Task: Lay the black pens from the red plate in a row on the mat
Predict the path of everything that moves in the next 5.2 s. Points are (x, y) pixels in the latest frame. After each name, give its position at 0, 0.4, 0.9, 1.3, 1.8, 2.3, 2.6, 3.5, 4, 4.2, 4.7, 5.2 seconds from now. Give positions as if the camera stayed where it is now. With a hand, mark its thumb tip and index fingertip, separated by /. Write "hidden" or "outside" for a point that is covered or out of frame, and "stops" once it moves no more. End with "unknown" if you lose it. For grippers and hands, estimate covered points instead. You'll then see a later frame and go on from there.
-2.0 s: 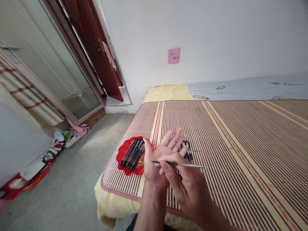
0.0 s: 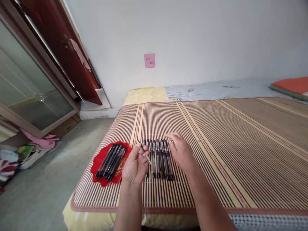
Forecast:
thin pen ink refill: (144, 151) (153, 155) (160, 155) (164, 154) (165, 157) (164, 154) (163, 154) (159, 158) (159, 157) (159, 156) (152, 158) (155, 156)
small silver pen tip cone: hidden (173, 147) (173, 139) (169, 142) (171, 145) (171, 146) (171, 147) (167, 152) (165, 153) (166, 153) (171, 145) (163, 151)
left hand: (143, 143)/(143, 145) (155, 148)/(154, 148) (164, 152)/(159, 152) (167, 154)/(163, 155) (167, 155)/(166, 158) (168, 156)/(163, 155) (166, 156)/(163, 157) (163, 156)/(167, 158) (163, 156)/(166, 157) (162, 155)/(167, 158) (160, 154)/(164, 154) (161, 154)/(165, 155)
right hand: (169, 143)/(162, 138) (173, 149)/(171, 148) (172, 138)/(173, 138) (170, 140)/(170, 139) (171, 142)/(170, 142) (173, 144)/(169, 144) (172, 147)/(170, 147) (169, 151)/(169, 156) (166, 153)/(162, 157) (166, 152)/(165, 158) (173, 146)/(169, 149) (166, 150)/(164, 156)

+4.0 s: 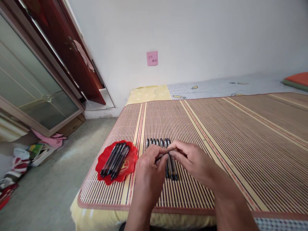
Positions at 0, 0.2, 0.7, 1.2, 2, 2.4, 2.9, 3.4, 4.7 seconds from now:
thin pen ink refill: (162, 156) (163, 155) (156, 157) (158, 155) (160, 156) (166, 154) (170, 156) (169, 155) (164, 153)
small silver pen tip cone: (169, 152) (170, 151) (174, 144) (167, 150) (168, 149) (177, 138) (171, 145) (172, 143) (165, 143)
left hand: (166, 154)/(170, 156) (166, 154)/(171, 157) (163, 152)/(168, 153) (165, 152)/(169, 154) (166, 153)/(168, 161) (169, 150)/(169, 156) (172, 150)/(172, 154) (173, 150)/(170, 152) (166, 147)/(156, 152)
right hand: (170, 152)/(166, 156) (170, 151)/(169, 157) (177, 145)/(173, 148) (169, 149)/(168, 155) (171, 149)/(168, 153) (178, 135)/(175, 134) (170, 136)/(167, 137) (171, 135)/(169, 135) (165, 145)/(161, 146)

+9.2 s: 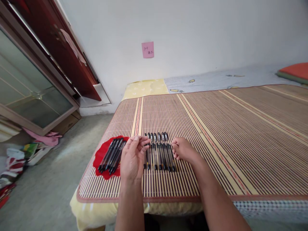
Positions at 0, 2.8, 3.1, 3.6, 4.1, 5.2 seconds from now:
black pen with clear barrel: hidden (105, 156) (105, 156) (106, 155) (108, 154) (167, 144)
left hand: (140, 136)/(140, 138) (178, 166)/(174, 176) (174, 166)/(171, 173) (121, 149)/(122, 151) (108, 152)/(110, 155) (172, 139)/(172, 146)
right hand: (173, 145)/(171, 149) (172, 143)/(168, 145) (175, 140)/(172, 143) (202, 119)/(197, 116) (211, 116)/(205, 114) (168, 133)/(169, 138)

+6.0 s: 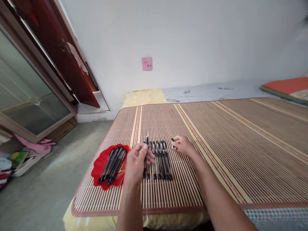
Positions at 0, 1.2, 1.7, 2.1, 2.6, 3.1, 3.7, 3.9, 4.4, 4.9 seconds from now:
black pen with clear barrel: (147, 153) (143, 153) (143, 152) (144, 152) (143, 152) (143, 152) (154, 154) (162, 155) (168, 154) (167, 155)
left hand: (149, 144)/(151, 147) (146, 144)/(148, 147) (146, 143)/(148, 147) (146, 143)/(148, 146) (146, 143)/(148, 146) (145, 143)/(148, 146) (156, 146)/(155, 149) (167, 150)/(164, 152) (173, 152)/(168, 154) (173, 149)/(171, 151)
right hand: (172, 142)/(171, 140) (172, 146)/(166, 140) (172, 145)/(166, 140) (171, 150)/(165, 143) (169, 147)/(164, 139) (166, 147)/(160, 142) (171, 140)/(168, 136) (173, 141)/(168, 140) (174, 141)/(174, 144) (172, 140)/(172, 144)

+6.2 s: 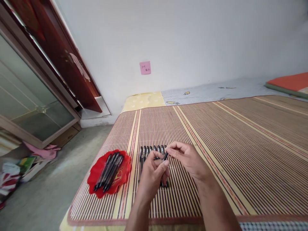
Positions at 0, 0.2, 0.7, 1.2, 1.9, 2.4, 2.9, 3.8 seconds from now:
black pen with clear barrel: (162, 164) (163, 165) (163, 166) (164, 166) (151, 167) (154, 166) (158, 167) (143, 164)
black ink refill with silver tip: hidden hidden hidden hidden (181, 146) (167, 155) (173, 159) (167, 158)
left hand: (168, 158)/(164, 160) (166, 157)/(165, 165) (166, 156)/(166, 163) (166, 157)/(166, 167) (157, 157)/(156, 160) (163, 160)/(161, 165) (169, 160)/(168, 164) (150, 154)/(148, 156)
right hand: (165, 150)/(165, 152) (168, 150)/(165, 152) (165, 151)/(166, 154) (168, 149)/(166, 148) (190, 137)/(189, 135) (174, 145)/(170, 143) (171, 145)/(168, 145) (154, 160)/(151, 155)

